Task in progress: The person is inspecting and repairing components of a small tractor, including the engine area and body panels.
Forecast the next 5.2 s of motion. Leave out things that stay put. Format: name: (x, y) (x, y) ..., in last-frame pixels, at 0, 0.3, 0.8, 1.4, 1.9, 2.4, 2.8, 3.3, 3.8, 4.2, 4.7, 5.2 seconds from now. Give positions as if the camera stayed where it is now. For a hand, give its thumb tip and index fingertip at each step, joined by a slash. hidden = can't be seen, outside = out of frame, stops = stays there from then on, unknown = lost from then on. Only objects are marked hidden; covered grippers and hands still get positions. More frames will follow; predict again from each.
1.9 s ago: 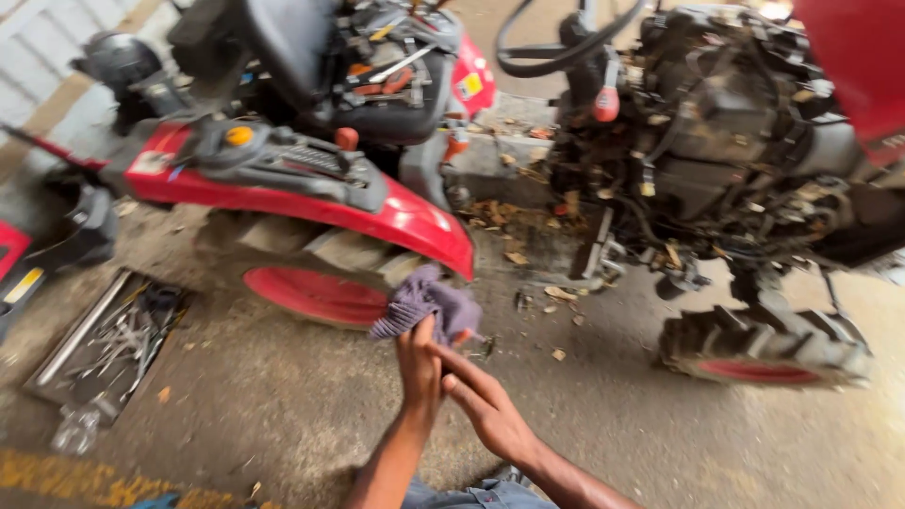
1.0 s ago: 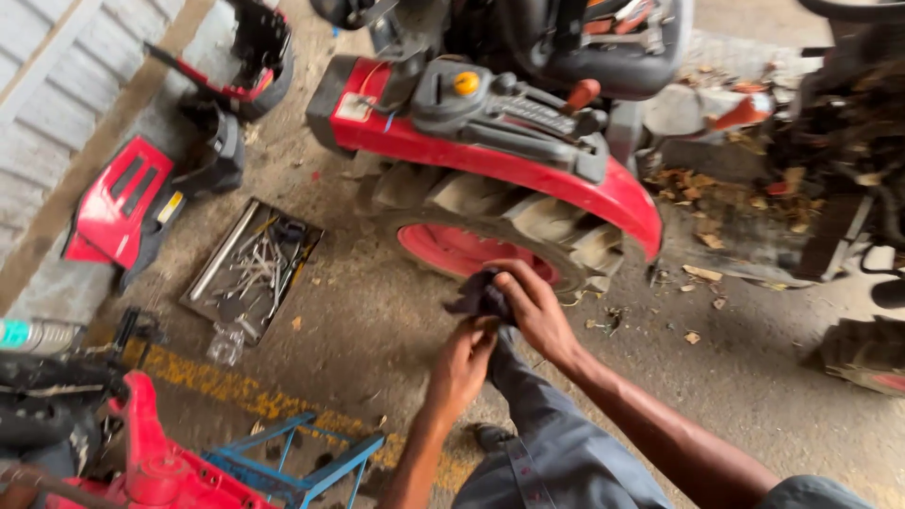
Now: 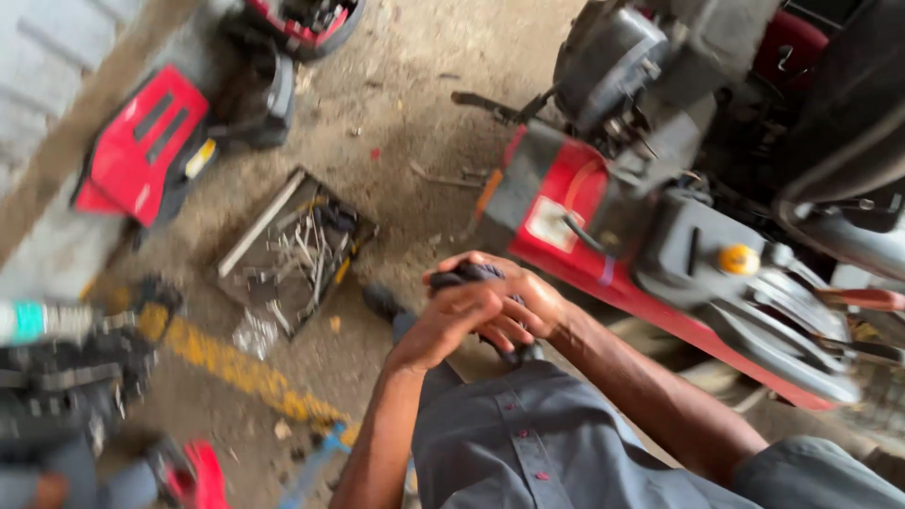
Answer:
purple striped cloth rag: (467, 280) (353, 173) (256, 63) outside outside outside outside outside outside (317, 41) (333, 32) (328, 45)
left hand: (499, 311)/(526, 323) (295, 121)/(342, 123) (250, 25)/(297, 18) outside outside outside outside outside (305, 4)/outside (308, 28)/(310, 27) (337, 16)/(336, 20) (324, 29)/(327, 26)
right hand: (479, 258)/(444, 271) (367, 139)/(352, 134) (253, 39)/(233, 6) outside outside outside outside outside outside (335, 5)/(334, 10) outside (343, 24)/(340, 17)

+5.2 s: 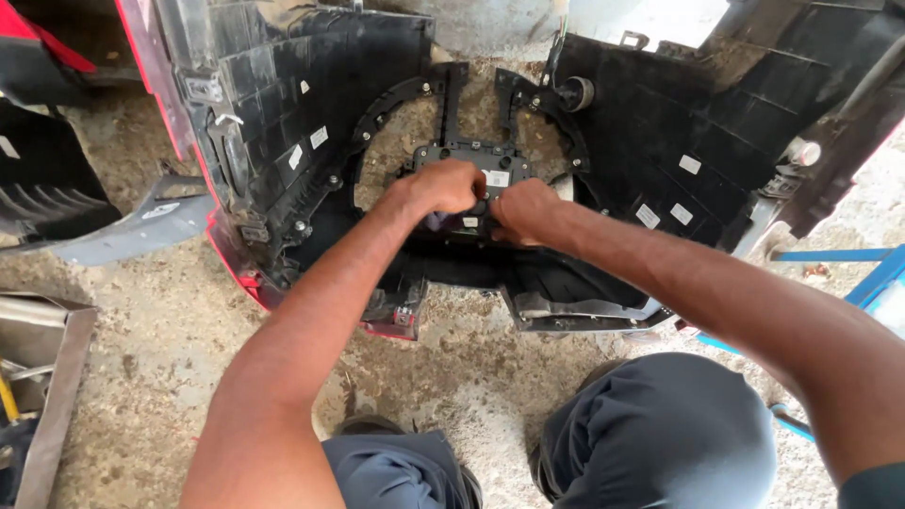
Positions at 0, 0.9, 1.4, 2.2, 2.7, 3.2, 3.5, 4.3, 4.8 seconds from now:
left hand: (468, 197)/(482, 194) (466, 209)/(468, 203) (470, 195)/(469, 200) (461, 193)/(474, 189) (451, 186)/(461, 181) (461, 196)/(470, 195) (473, 200)/(475, 200) (496, 230)/(490, 210) (494, 205)/(487, 212)
right hand: (496, 239)/(513, 220) (504, 235)/(514, 227) (503, 234)/(513, 223) (505, 227)/(493, 214) (522, 205)/(518, 205) (503, 203)/(502, 201) (514, 197)/(511, 203) (518, 175)/(518, 176) (519, 187)/(513, 199)

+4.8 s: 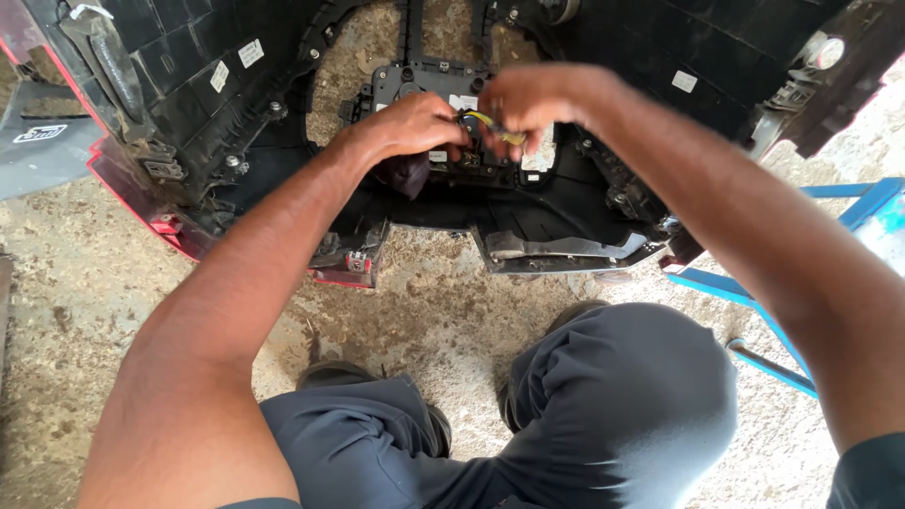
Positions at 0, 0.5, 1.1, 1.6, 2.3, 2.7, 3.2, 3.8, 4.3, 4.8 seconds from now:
left hand: (464, 145)/(456, 152) (458, 118)/(464, 122) (462, 125)/(465, 125) (463, 124)/(458, 121) (452, 118)/(444, 129) (422, 114)/(433, 115) (394, 129)/(396, 118) (423, 140)/(452, 120) (425, 147)/(450, 122) (429, 145)/(447, 127)
right hand: (490, 124)/(485, 138) (484, 140)/(485, 150) (458, 86)/(460, 86) (452, 81)/(463, 88) (470, 183)/(484, 158) (468, 179)/(471, 174) (471, 173)/(478, 153) (486, 166)/(493, 155) (477, 170)/(492, 155) (472, 173)/(493, 159)

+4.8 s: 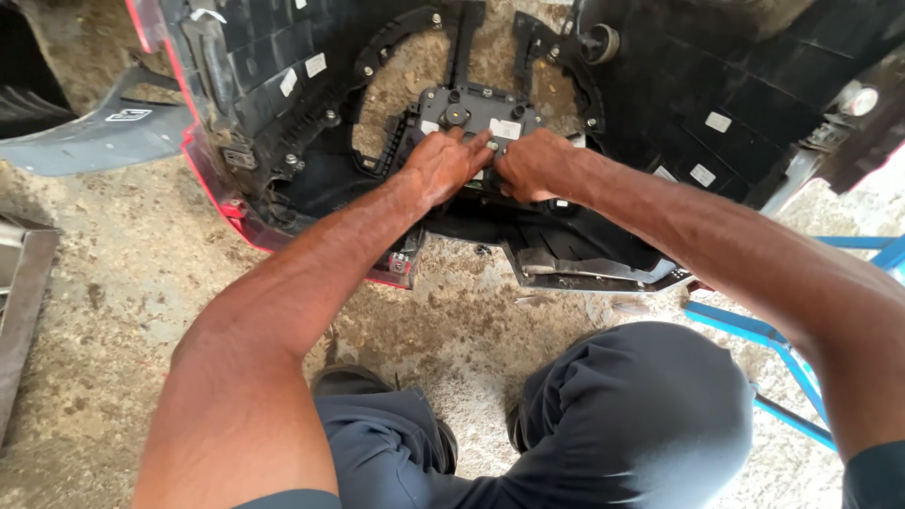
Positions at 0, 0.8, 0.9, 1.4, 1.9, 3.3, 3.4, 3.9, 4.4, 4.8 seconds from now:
purple striped cloth rag: hidden hidden hidden hidden (432, 167) (379, 202) (372, 204) (286, 144) (189, 248) (245, 250)
red and black tractor dashboard cowl with instrument cluster: (481, 137) (481, 137) (481, 137) (481, 137) (481, 137) (461, 205) (445, 214) (385, 223) (344, 193) (299, 168)
left hand: (461, 161)/(481, 145) (464, 166)/(486, 148) (460, 169)/(485, 148) (457, 165)/(488, 148) (444, 125)/(449, 116) (482, 100)/(368, 86) (485, 104)/(368, 76) (356, 60)/(270, 45) (56, 202)/(47, 288) (191, 191)/(162, 196)
right hand: (502, 190)/(523, 178) (512, 191)/(521, 183) (520, 190)/(523, 182) (520, 189)/(532, 181) (493, 199)/(499, 174) (449, 209)/(454, 186) (434, 220)/(436, 200) (352, 255)/(370, 224) (288, 229)/(295, 208) (271, 209)/(280, 183)

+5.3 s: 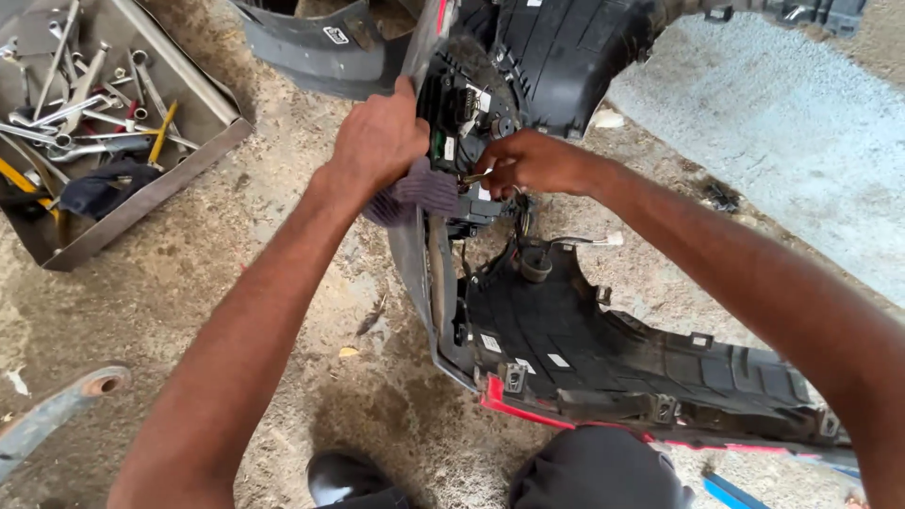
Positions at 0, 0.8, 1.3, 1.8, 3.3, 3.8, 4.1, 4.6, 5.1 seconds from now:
purple striped cloth rag: (417, 192) (399, 178) (402, 176) (424, 169) (420, 195) stops
red and black tractor dashboard cowl with instrument cluster: (481, 163) (464, 159) (463, 157) (471, 151) (494, 174) stops
left hand: (412, 126)/(398, 100) (399, 116)/(387, 83) (401, 112)/(393, 84) (415, 103)/(404, 83) (424, 130)/(414, 104) stops
right hand: (486, 186)/(473, 179) (444, 186)/(450, 166) (441, 178)/(458, 169) (459, 179)/(471, 171) (501, 196)/(487, 195) (503, 197)/(484, 198) (505, 194)/(491, 196) (501, 196)/(495, 199) (499, 193)/(494, 185)

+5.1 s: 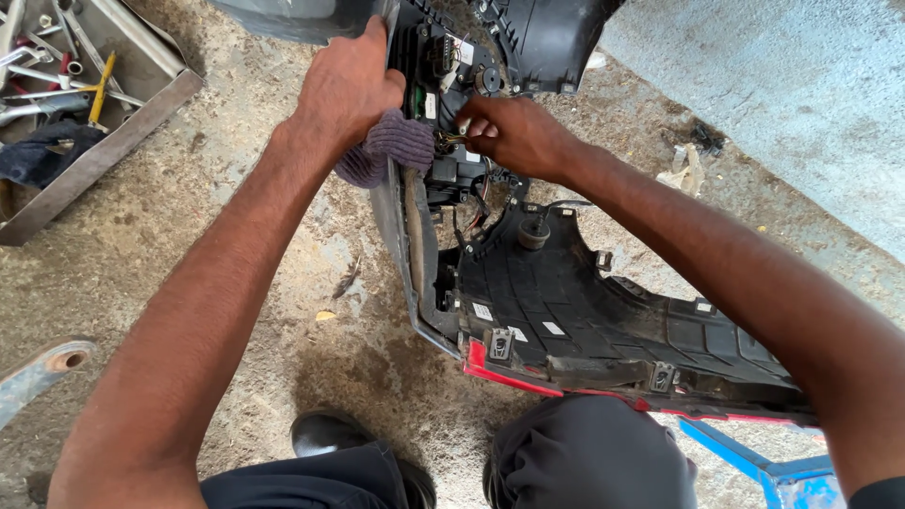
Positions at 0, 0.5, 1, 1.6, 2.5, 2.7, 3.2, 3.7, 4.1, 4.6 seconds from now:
purple striped cloth rag: (389, 147) (407, 147) (405, 146) (397, 146) (354, 126) (330, 121) (306, 145) (312, 135) (352, 131) (482, 251)
red and black tractor dashboard cowl with instrument cluster: (461, 117) (460, 119) (462, 118) (457, 120) (438, 114) (430, 116) (416, 128) (404, 128) (436, 141) (509, 182)
left hand: (384, 77)/(368, 35) (398, 75)/(375, 41) (396, 77)/(373, 33) (390, 78)/(367, 39) (362, 72)/(361, 38) (345, 73)/(347, 42) (327, 101)/(324, 81) (329, 99)/(334, 80) (358, 105)/(369, 89) (461, 201)/(444, 168)
right hand: (466, 140)/(462, 132) (449, 138)/(447, 126) (479, 137)/(474, 129) (480, 84)/(454, 41) (511, 78)/(498, 70) (524, 100)/(510, 92) (430, 233)/(430, 228) (507, 357)/(428, 302) (651, 258)/(536, 249) (834, 252)/(770, 254)

